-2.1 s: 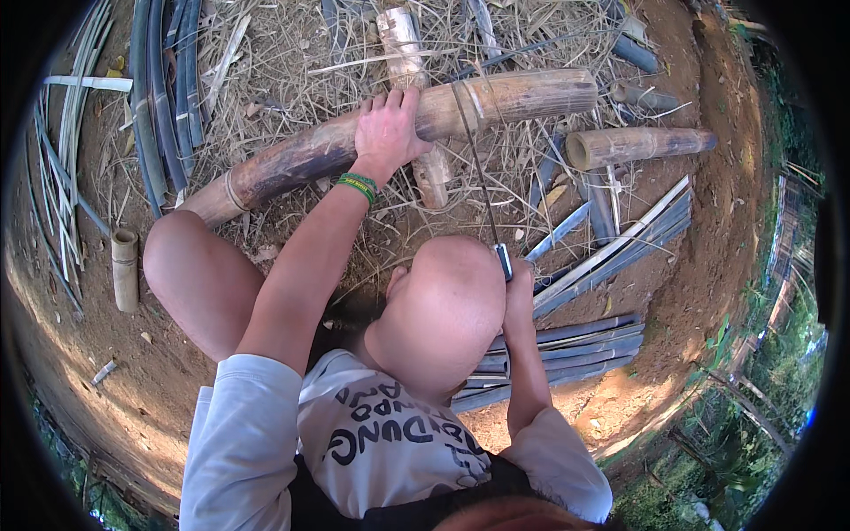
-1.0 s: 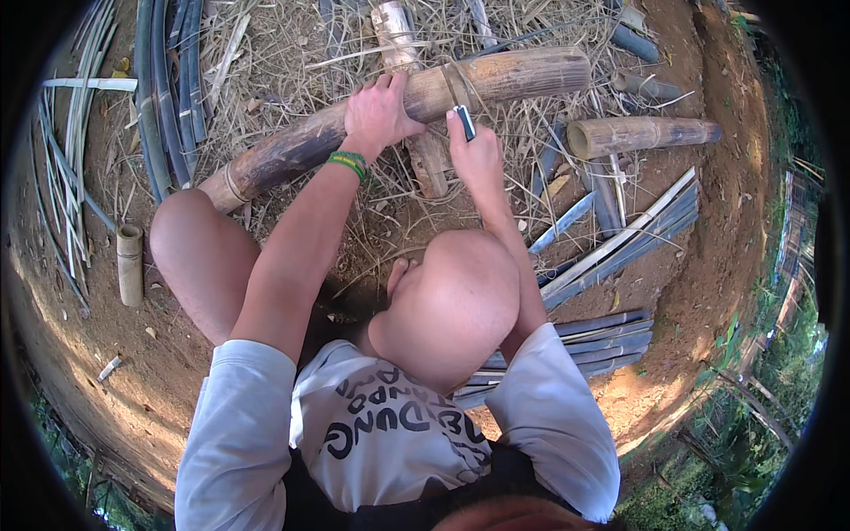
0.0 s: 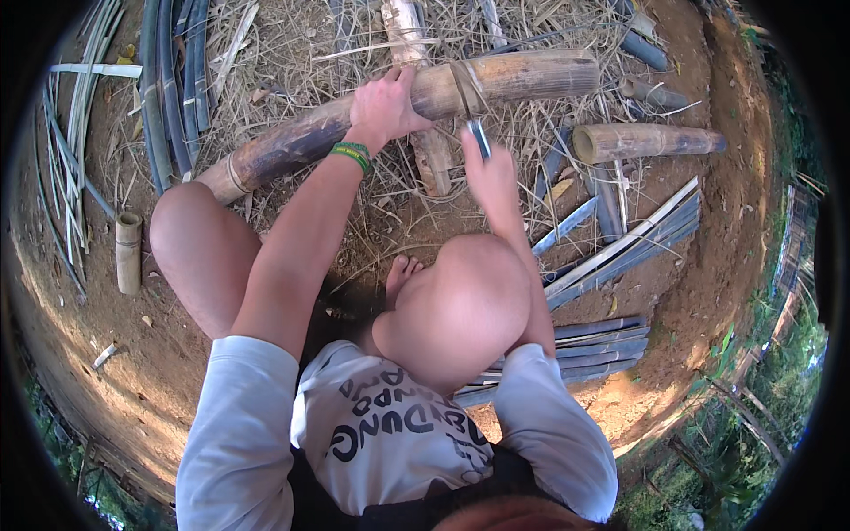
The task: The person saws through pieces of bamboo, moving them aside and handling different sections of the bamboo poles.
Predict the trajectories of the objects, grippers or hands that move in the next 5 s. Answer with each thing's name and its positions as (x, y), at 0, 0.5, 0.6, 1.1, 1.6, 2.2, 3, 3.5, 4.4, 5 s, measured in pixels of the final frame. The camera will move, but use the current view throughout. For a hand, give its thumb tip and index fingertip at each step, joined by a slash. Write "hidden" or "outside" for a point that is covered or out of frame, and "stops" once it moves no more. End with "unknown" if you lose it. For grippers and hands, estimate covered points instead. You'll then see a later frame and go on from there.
hand saw with dark handle: (470, 117) (482, 165) (491, 204) (487, 177) (475, 133) (470, 110) (473, 104) (468, 103) (479, 139) (498, 206)
right hand: (465, 132)/(471, 156) (479, 192)/(481, 209) (484, 217)/(486, 232) (483, 202)/(485, 222) (468, 151)/(479, 169) (464, 125)/(472, 149) (465, 134)/(474, 154) (465, 125)/(472, 147) (478, 163)/(481, 181) (489, 226)/(490, 237)

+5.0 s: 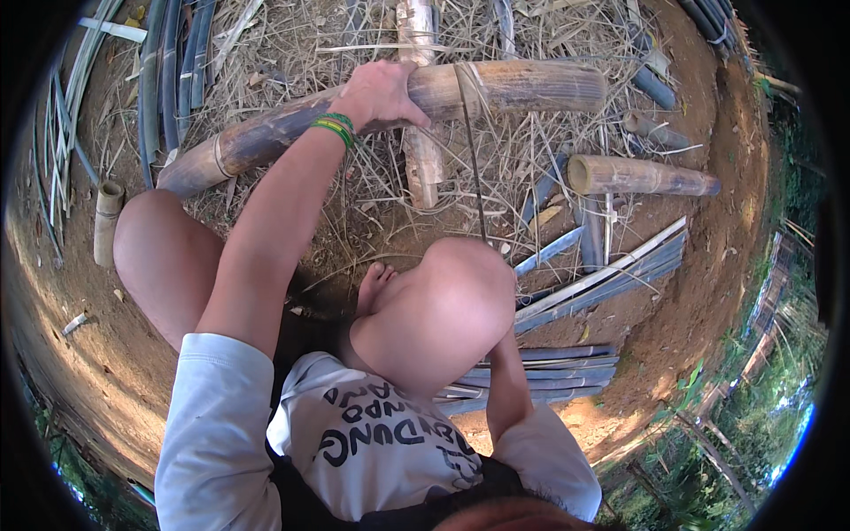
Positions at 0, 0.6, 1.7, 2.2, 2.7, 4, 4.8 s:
hand saw with dark handle: (482, 223) (469, 107) (471, 175) (483, 203) (486, 216) (483, 216) (474, 181)
right hand: (470, 243)/(470, 254) (463, 123)/(467, 150) (467, 198)/(467, 220) (475, 216)/(472, 230) (479, 236)/(480, 248) (475, 224)/(474, 241) (467, 210)/(468, 224)

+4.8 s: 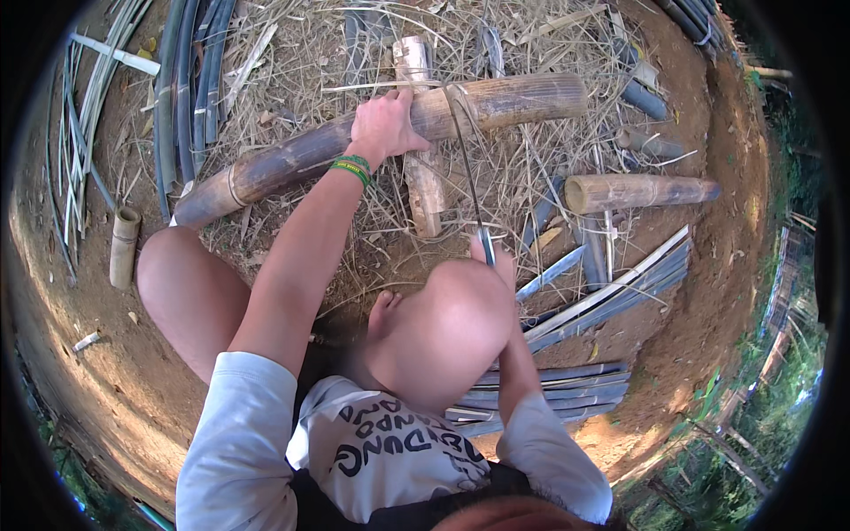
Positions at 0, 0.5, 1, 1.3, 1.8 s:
long thick brown bamboo pole: (375, 130) (378, 127) (376, 128) (391, 116) (398, 122)
hand saw with dark handle: (478, 212) (483, 231) (483, 215) (460, 84) (504, 143)
right hand: (472, 240)/(473, 254) (479, 245)/(480, 263) (473, 231)/(473, 246) (460, 102)/(463, 125) (470, 165)/(484, 167)

